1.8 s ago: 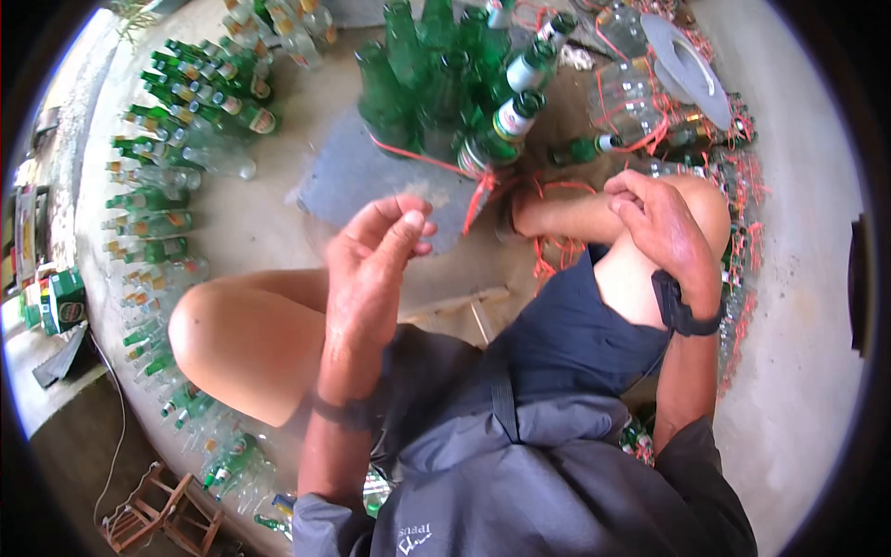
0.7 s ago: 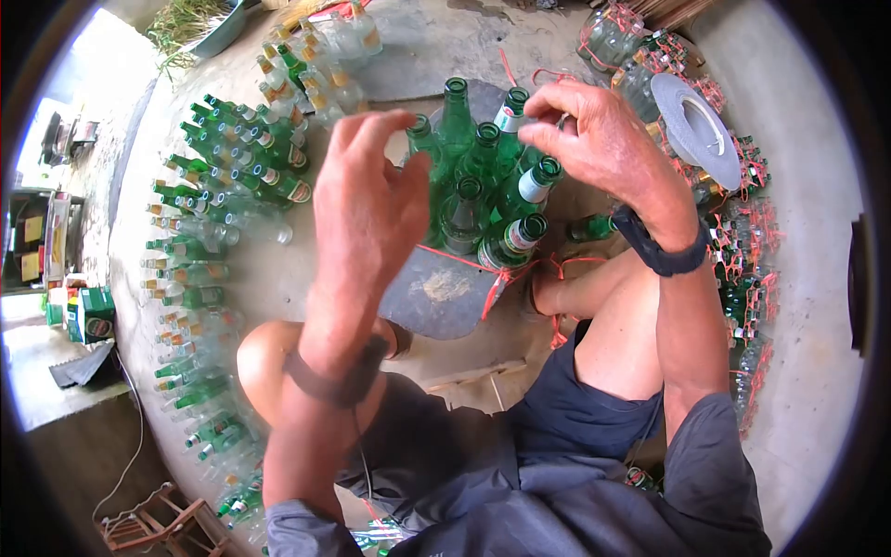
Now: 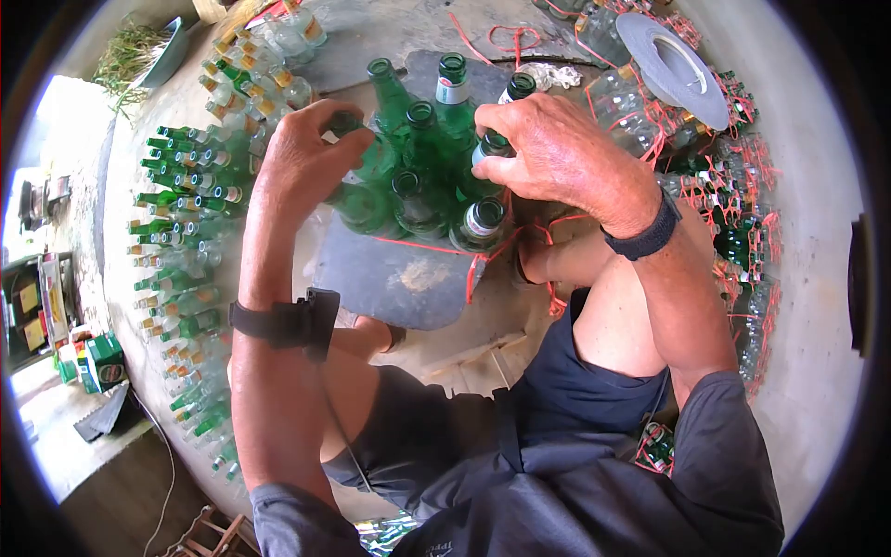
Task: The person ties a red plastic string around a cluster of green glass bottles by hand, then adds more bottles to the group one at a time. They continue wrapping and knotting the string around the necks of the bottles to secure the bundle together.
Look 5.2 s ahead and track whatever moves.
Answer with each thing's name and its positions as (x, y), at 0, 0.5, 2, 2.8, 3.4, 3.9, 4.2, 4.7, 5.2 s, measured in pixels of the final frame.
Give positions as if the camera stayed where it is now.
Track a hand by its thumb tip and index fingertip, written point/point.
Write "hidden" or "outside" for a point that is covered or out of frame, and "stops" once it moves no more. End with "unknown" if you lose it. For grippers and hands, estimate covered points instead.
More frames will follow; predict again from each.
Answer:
left hand: (366, 136)/(359, 122) (362, 135)/(357, 119) (345, 132)/(332, 121) (336, 132)/(325, 117) (337, 133)/(330, 121) (337, 135)/(334, 125) (339, 132)/(335, 123) (341, 133)/(335, 125) (335, 132)/(326, 120)
right hand: (489, 161)/(499, 129) (498, 158)/(506, 134) (496, 164)/(504, 143) (505, 159)/(511, 133) (506, 155)/(500, 129) (510, 163)/(497, 132) (522, 157)/(520, 140) (521, 172)/(518, 137) (518, 170)/(528, 130)

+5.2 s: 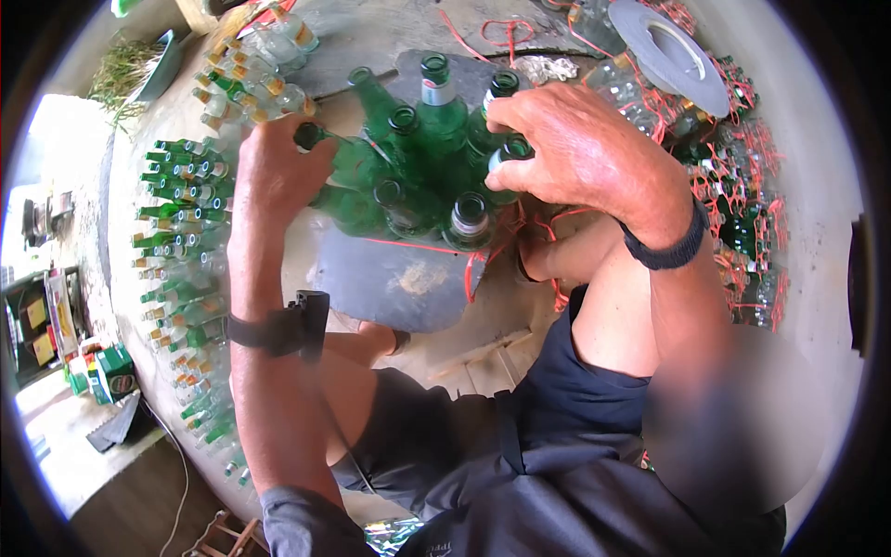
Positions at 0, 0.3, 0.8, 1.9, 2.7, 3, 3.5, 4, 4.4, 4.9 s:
bundle of green glass bottles: (415, 164) (407, 167) (390, 177) (388, 198) (388, 193) (388, 187) (391, 189) (396, 195) (415, 187) (417, 178)
left hand: (322, 141)/(313, 130) (323, 142)/(314, 128) (326, 142)/(315, 129) (335, 140)/(319, 138) (332, 138)/(318, 128) (332, 137)/(319, 124) (332, 114)/(318, 106) (325, 121)/(315, 119) (327, 120)/(308, 97) (366, 126)/(346, 103)
right hand: (506, 170)/(516, 128) (441, 130)/(434, 88) (404, 134)/(413, 118) (378, 143)/(380, 118) (376, 146)/(370, 125) (381, 143)/(372, 123) (389, 150)/(382, 114) (410, 133)/(407, 98) (592, 64)/(587, 45) (600, 175)/(606, 142)

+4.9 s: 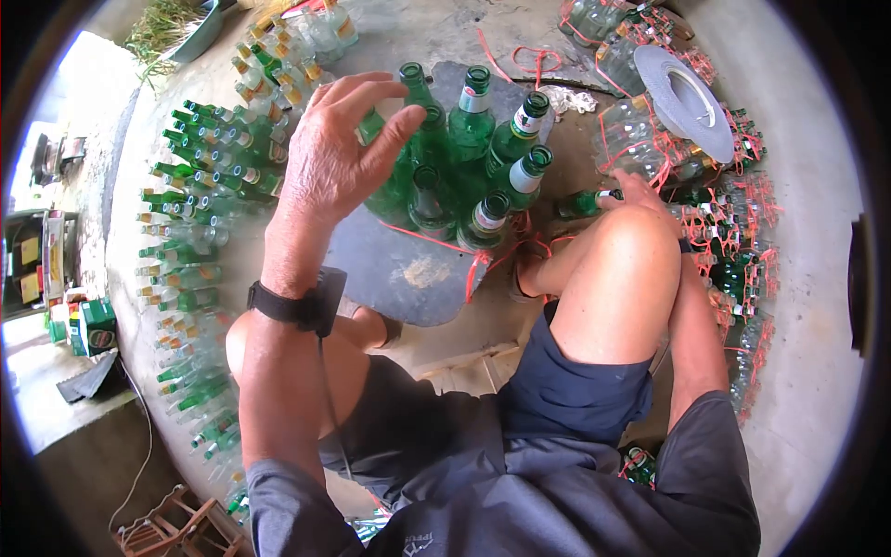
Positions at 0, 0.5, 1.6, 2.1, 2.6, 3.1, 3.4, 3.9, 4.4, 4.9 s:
bundle of green glass bottles: (452, 167) (462, 160) (449, 168) (435, 179) (438, 180) (447, 170) (446, 173) (444, 174) stops
green bottle with yellow and white label: (585, 203) (583, 203) (651, 77) (504, 109) (486, 127) (492, 137) (487, 148) (489, 157) stops
left hand: (420, 113)/(402, 91) (438, 122)/(425, 96) (437, 127)/(428, 103) (435, 129)/(427, 101) (434, 127)/(427, 102) (427, 125)/(420, 105) stops
right hand: (604, 201)/(613, 173) (601, 201)/(610, 194) unknown

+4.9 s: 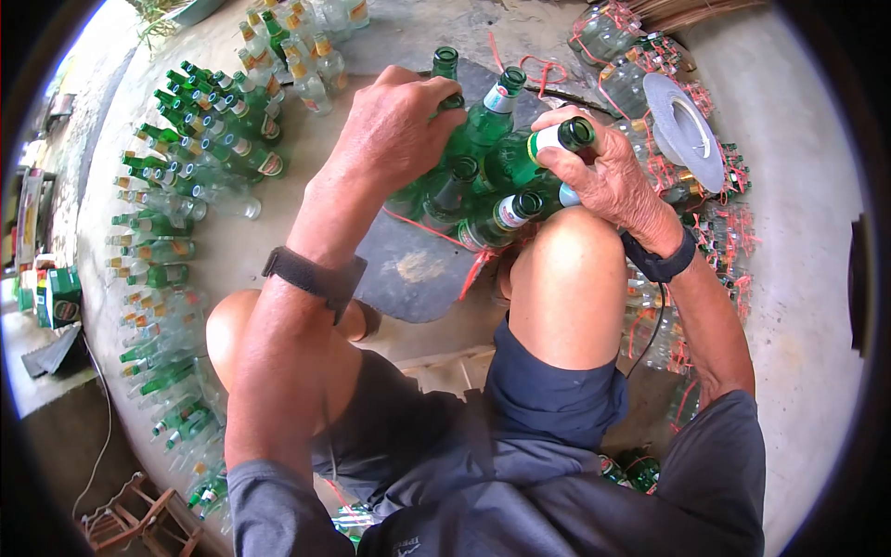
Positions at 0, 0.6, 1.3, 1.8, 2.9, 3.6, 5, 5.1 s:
bundle of green glass bottles: (471, 164) (465, 169) (464, 167) (465, 171) (484, 179) (500, 184) (461, 157) (462, 157)
green bottle with yellow and white label: (523, 156) (499, 161) stops
left hand: (457, 115)/(451, 91) (460, 118)/(456, 94) (459, 118)/(455, 92) (462, 117)/(456, 93) (458, 117)/(460, 88) (442, 111)/(448, 81) (364, 129)/(383, 135) (367, 127)/(388, 136)
right hand: (541, 157)/(544, 137) (504, 167)/(501, 145) (502, 158)/(508, 138) (514, 164)/(513, 120) (469, 264)/(468, 277) (473, 280)/(470, 288) (555, 172)/(529, 171) (555, 173)/(529, 172)

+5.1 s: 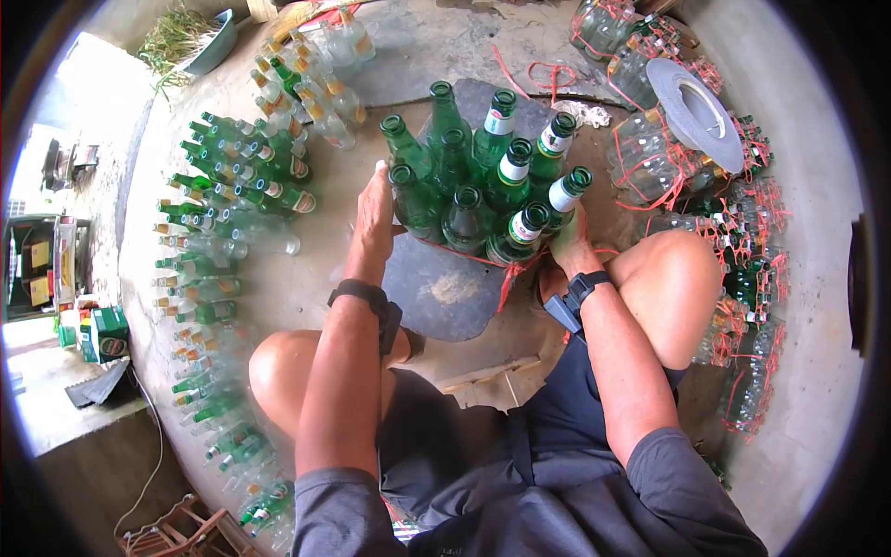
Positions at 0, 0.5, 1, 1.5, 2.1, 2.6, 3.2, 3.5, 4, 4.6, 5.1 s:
red plastic string: (511, 269) (511, 269) (511, 269) (511, 269) (511, 269) (511, 269) (502, 283) (507, 288) (518, 296) (508, 249) (504, 213)
left hand: (383, 165)/(406, 168) (378, 159)/(405, 168) (382, 158)/(399, 167) (377, 158)/(395, 164) (401, 192)/(394, 165) (375, 174)/(388, 173) (348, 199)/(356, 187) (442, 241)/(451, 231) (499, 271)/(494, 219) (531, 246)/(504, 198) (521, 231)/(505, 199)
right hand: (571, 181)/(547, 183) (565, 182)/(543, 180) (561, 180)/(542, 177) (554, 180)/(537, 171) (554, 180)/(534, 170) (559, 190)/(544, 184) (486, 299)/(487, 303) (507, 294)/(509, 297) (541, 276)/(554, 277) (524, 217)/(543, 209) (512, 183)/(534, 176)

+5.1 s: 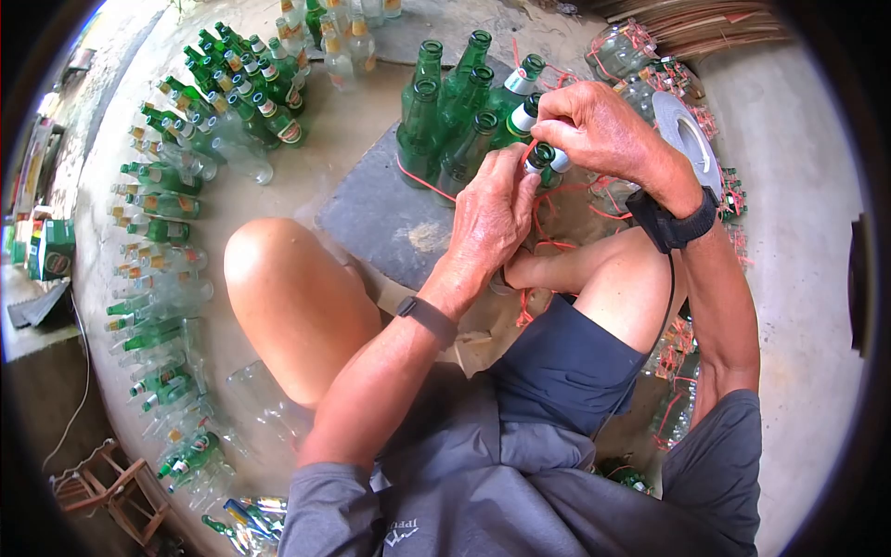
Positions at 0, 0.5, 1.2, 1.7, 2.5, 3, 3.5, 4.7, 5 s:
red plastic string: (530, 149) (543, 188) (546, 194) (542, 200) (588, 157) (587, 129) (559, 103) (427, 127) (429, 125)
left hand: (532, 177)/(523, 147) (530, 178)/(522, 147) (530, 180)/(521, 149) (527, 197)/(528, 159) (525, 171)/(539, 174) (507, 165)/(528, 174) (495, 159)/(517, 169) (445, 143)/(469, 150) (449, 136)/(472, 144)
right hand: (541, 129)/(558, 131) (556, 143)/(571, 143) (566, 188)/(574, 190) (557, 203)/(570, 206) (666, 159)/(677, 172) (686, 107)/(691, 117) (645, 61)/(659, 74) (452, 29)/(464, 33) (461, 33)/(475, 40)

